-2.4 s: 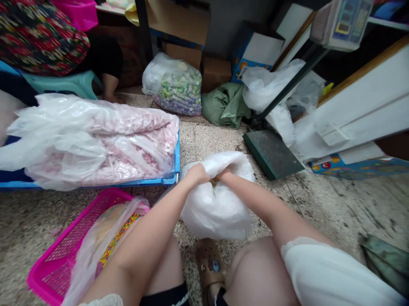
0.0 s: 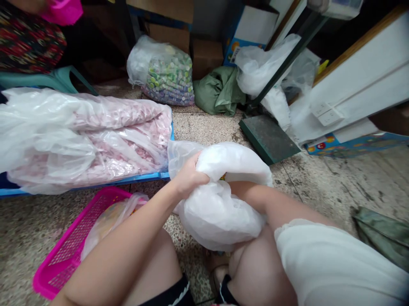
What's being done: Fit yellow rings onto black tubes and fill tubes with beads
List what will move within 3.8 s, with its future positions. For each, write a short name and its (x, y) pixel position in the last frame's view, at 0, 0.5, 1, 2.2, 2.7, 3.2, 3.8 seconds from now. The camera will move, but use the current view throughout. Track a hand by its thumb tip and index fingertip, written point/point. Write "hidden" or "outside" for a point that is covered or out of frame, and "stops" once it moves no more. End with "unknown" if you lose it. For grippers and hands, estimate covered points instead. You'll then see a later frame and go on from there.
clear plastic scoop bowl: hidden (230, 181) (245, 178) (259, 184) (117, 212) (117, 229) (118, 239)
large white plastic sack: (222, 197) (221, 198) (217, 195) (204, 191) stops
small clear bag of beads: (110, 223) (110, 223) (110, 223) (110, 223) (100, 250) (73, 272) (90, 259)
left hand: (210, 180)/(216, 155) (210, 177)/(216, 154) (208, 168)/(205, 139) (106, 172)/(119, 159) (105, 250)/(103, 242) (78, 251)/(81, 241) (82, 251)/(86, 239)

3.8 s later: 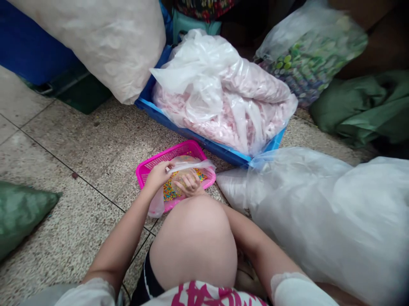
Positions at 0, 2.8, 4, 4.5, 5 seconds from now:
large white plastic sack: (329, 217) (350, 239) (356, 240) (354, 242) (352, 241)
small clear bag of beads: (179, 183) (216, 183) stops
left hand: (171, 172)/(174, 167) (380, 228)/(369, 200) (368, 212)/(365, 190) (371, 213)/(364, 189) (375, 216)/(362, 188)

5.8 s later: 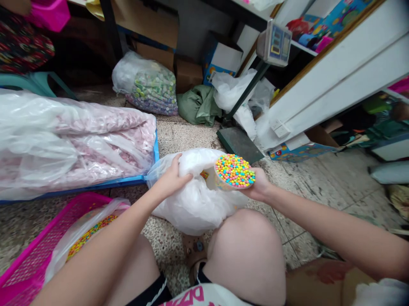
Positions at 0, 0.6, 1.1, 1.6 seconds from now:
clear plastic scoop bowl: (234, 173) (183, 169) hidden hidden
large white plastic sack: (195, 194) (182, 197) stops
small clear bag of beads: (86, 234) (86, 234) (68, 273) (58, 277)
left hand: (192, 174)/(181, 154) (90, 168)/(90, 153) (46, 264)/(39, 258) (30, 268)/(33, 261)
right hand: (241, 170)/(228, 165) (195, 163)/(171, 157) unknown

